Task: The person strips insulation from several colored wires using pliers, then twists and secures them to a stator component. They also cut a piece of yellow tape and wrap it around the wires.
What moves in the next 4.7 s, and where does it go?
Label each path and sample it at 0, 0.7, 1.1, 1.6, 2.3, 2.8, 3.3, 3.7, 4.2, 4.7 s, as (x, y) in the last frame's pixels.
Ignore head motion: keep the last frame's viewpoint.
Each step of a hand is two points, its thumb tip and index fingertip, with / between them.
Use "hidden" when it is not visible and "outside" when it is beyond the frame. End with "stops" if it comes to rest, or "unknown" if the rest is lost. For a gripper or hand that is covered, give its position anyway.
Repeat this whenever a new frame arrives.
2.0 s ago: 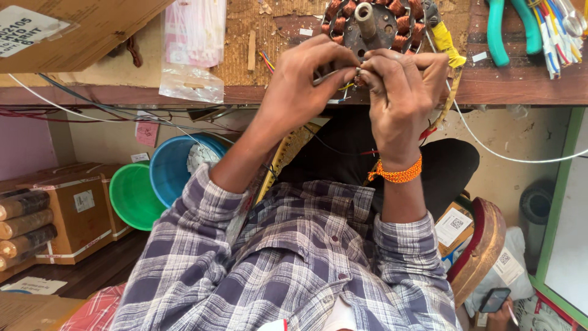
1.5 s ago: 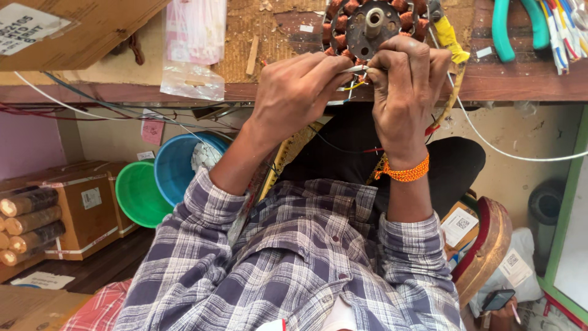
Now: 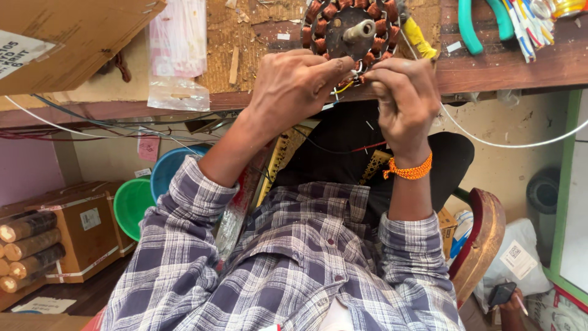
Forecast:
copper-wound fan stator: (351, 29) (353, 29) (351, 28) (350, 31) (345, 16) (342, 17) (322, 18) (312, 23) (312, 24) (307, 22)
red lead wire with white sleeve: (355, 72) (297, 52) (308, 47) (267, 40) stops
yellow lead wire with white sleeve: (344, 88) (344, 88) (343, 78) (317, 80) (320, 69) (326, 51) (306, 59) (293, 63) (300, 71) (298, 70)
left hand: (347, 75)/(351, 62) (323, 92)/(321, 65) (333, 79)/(332, 69) (332, 74)/(329, 67) (331, 68)/(334, 47) (326, 54)/(327, 37) (292, 62)/(290, 47) (282, 47)/(281, 40) (288, 53)/(290, 45) (283, 55)/(280, 42)
right hand: (365, 78)/(370, 70) (357, 69)/(365, 61) (362, 74)/(370, 61) (353, 71)/(361, 63) (344, 64)/(351, 55) (339, 53)/(347, 46) (315, 73)/(312, 54) (313, 68)/(309, 50) (314, 75)/(309, 49) (308, 80)/(304, 53)

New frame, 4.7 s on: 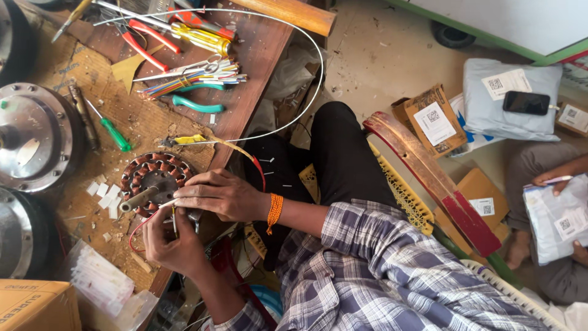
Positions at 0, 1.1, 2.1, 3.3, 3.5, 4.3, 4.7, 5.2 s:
copper-wound fan stator: (158, 187) (152, 186) (164, 169) (166, 175) (153, 186) (152, 182) (150, 188) (168, 177)
yellow lead wire with white sleeve: (173, 219) (154, 230) hidden hidden hidden hidden hidden (191, 189)
left hand: (178, 209)/(167, 206) (158, 219)/(150, 218) (186, 189)/(174, 188) (186, 215)/(173, 201) (174, 207)/(163, 209) (153, 196)/(147, 189) (153, 232)/(150, 219) (192, 197)/(184, 198)
right hand: (202, 203)/(175, 201) (192, 208)/(159, 207) (209, 181)/(195, 186) (211, 187)/(196, 192) (194, 201)/(176, 202) (183, 206)/(156, 206) (177, 204)/(163, 208) (204, 178)/(189, 180)

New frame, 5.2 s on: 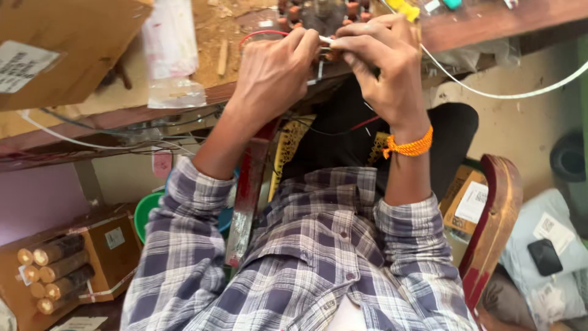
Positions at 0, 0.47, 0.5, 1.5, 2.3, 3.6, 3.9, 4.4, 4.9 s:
copper-wound fan stator: (323, 15) (329, 8) (329, 6) (331, 16) (333, 7) stops
yellow lead wire with white sleeve: (324, 50) (321, 53) (321, 53) (315, 59) (324, 55) (346, 58) (318, 58) (322, 94) (302, 86)
left hand: (310, 56)/(306, 49) (319, 49)/(307, 48) (320, 49)/(308, 47) (309, 65)/(307, 54) (319, 62)/(317, 52) (337, 71)/(333, 57) (340, 53)/(320, 49) (332, 100)/(324, 72) (336, 130)/(335, 92)
right hand: (344, 53)/(337, 40) (321, 52)/(326, 38) (321, 51)/(326, 38) (323, 55)/(326, 50) (332, 59)/(333, 45) (376, 28)/(362, 9) (371, 38)/(352, 28) (356, 42)/(346, 32) (357, 39)/(346, 32)

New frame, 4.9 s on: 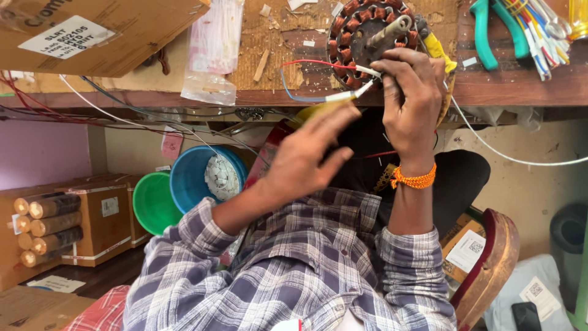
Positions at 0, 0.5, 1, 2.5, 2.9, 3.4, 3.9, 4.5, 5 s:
red lead wire with white sleeve: (317, 62) (317, 62) (317, 62) (328, 85) (339, 89) (344, 95) (348, 92) (348, 97) (357, 108)
yellow lead wire with white sleeve: (326, 107) (316, 113) (315, 48) (335, 99) (323, 91) (317, 100) (325, 103) (328, 118) (388, 105)
blue lead wire with white sleeve: (303, 98) (303, 98) (303, 98) (321, 125) (318, 134) (324, 136) (328, 131) (331, 136) (367, 101)
left hand: (349, 154)/(356, 119) (353, 159)/(358, 118) (293, 95)/(274, 51) (296, 101)/(288, 78) (307, 105)/(293, 68) (309, 109)/(283, 63) (309, 103)/(306, 82) (310, 109)/(312, 105) (317, 120)/(315, 109)
right hand: (386, 73)/(377, 64) (385, 73)/(378, 64) (385, 80)/(381, 69) (335, 94)/(340, 81) (329, 94)/(326, 78) (330, 110)/(329, 97) (333, 112)/(334, 100) (338, 122)/(332, 109) (328, 123)/(326, 114)

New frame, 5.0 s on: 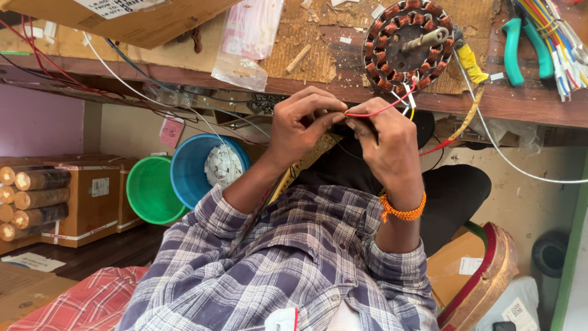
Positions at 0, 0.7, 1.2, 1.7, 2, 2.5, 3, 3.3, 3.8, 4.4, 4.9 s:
red lead wire with white sleeve: (384, 109) (377, 96) (418, 103) (425, 100) (426, 98) (405, 96) (408, 83) (409, 89) (416, 77) (387, 87) (358, 65)
yellow lead wire with white sleeve: (412, 110) (353, 126) (408, 116) (419, 117) (417, 114) (423, 110) hidden hidden hidden hidden (357, 112)
blue lead wire with white sleeve: (401, 101) (403, 112) (399, 112) hidden hidden hidden hidden hidden hidden hidden (348, 126)
left hand: (341, 117)/(341, 106) (339, 119)/(334, 116) (330, 121)/(339, 113) (349, 125)/(346, 117) (352, 120)/(350, 103) (337, 114)/(338, 129) (338, 124)/(341, 119) (345, 109)/(348, 105) (330, 119)/(343, 112) (312, 91)/(307, 100) (353, 178)/(331, 172)
right hand: (352, 121)/(352, 112) (353, 123)/(362, 126) (345, 125)/(349, 111) (354, 111)/(361, 111) (355, 115)/(363, 109) (346, 113)/(351, 111) (358, 121)/(355, 121) (352, 99)/(356, 96) (349, 119)/(348, 117) (332, 122)/(326, 92) (511, 131)/(512, 124)

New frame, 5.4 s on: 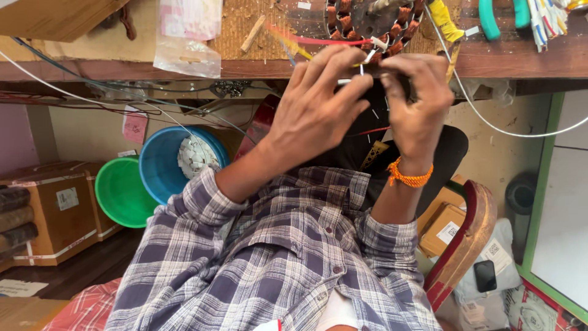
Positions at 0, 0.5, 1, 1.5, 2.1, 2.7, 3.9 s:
yellow lead wire with white sleeve: (299, 50) (319, 53) (328, 39) stops
blue lead wire with white sleeve: (345, 81) (345, 62) (344, 54) (321, 60) (328, 70) (342, 67) (338, 72)
left hand: (363, 104)/(363, 81) (337, 68)/(335, 51) (338, 56)/(340, 41) (330, 62)/(327, 54) (330, 78)/(325, 60) (339, 70)/(338, 61) (330, 77)/(331, 67)
right hand: (382, 73)/(389, 64) (356, 64)/(358, 56) (348, 57)/(356, 57) (333, 62)/(340, 53) (336, 66)/(344, 55) (343, 63)/(352, 57) (346, 72)/(354, 65)

